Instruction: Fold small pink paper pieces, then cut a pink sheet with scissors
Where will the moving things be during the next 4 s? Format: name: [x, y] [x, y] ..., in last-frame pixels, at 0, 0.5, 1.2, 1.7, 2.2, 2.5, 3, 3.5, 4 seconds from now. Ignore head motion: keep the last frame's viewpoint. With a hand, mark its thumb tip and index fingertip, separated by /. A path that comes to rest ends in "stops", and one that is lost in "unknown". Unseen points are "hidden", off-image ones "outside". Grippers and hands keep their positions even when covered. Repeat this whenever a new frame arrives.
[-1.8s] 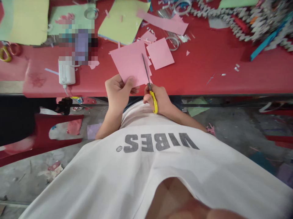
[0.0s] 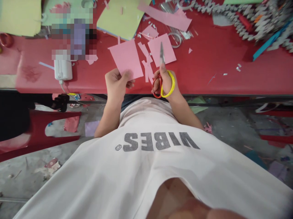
large pink paper sheet: [126, 60] [141, 63] [122, 35] [132, 46] [132, 46] [131, 47] [133, 51] [134, 56] [134, 56]
scissors with yellow and red handles: [163, 68] [164, 73] [152, 88] [153, 87] [153, 86] [152, 86] [152, 84] [151, 82] [151, 81]
left hand: [132, 66]/[130, 76] [145, 75]/[139, 81] [125, 61]/[128, 72] [133, 67]/[131, 79] [134, 66]/[132, 79] [133, 66]/[132, 78] [134, 68]/[133, 80] stops
right hand: [165, 60]/[154, 78] [148, 75]/[153, 82] [139, 100]/[146, 94] [142, 91]/[148, 93] [144, 90]/[148, 94] [144, 90]/[147, 94] [143, 99]/[146, 92] [145, 92]/[146, 91] [142, 90]/[144, 91]

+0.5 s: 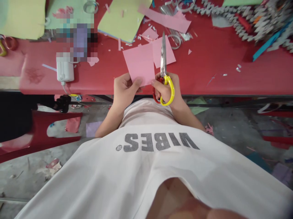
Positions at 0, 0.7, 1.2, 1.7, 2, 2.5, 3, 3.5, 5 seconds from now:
large pink paper sheet: [140, 64] [121, 38] [131, 48] [131, 49] [130, 49] [132, 53] [134, 57] [134, 58] [125, 53]
scissors with yellow and red handles: [163, 74] [152, 89] [153, 88] [152, 87] [152, 86] [151, 85] [151, 83] [150, 82] [165, 71]
left hand: [145, 76]/[139, 82] [125, 63]/[128, 73] [133, 68]/[130, 80] [134, 68]/[131, 80] [133, 68]/[132, 79] [134, 69]/[132, 81] [134, 71]/[134, 81] [134, 70]/[132, 80] [131, 67]/[127, 77]
right hand: [147, 76]/[153, 83] [139, 101]/[146, 94] [141, 92]/[147, 94] [143, 91]/[148, 95] [143, 91]/[147, 95] [142, 100]/[146, 93] [144, 93]/[145, 92] [142, 91]/[144, 92] [168, 66]/[156, 78]

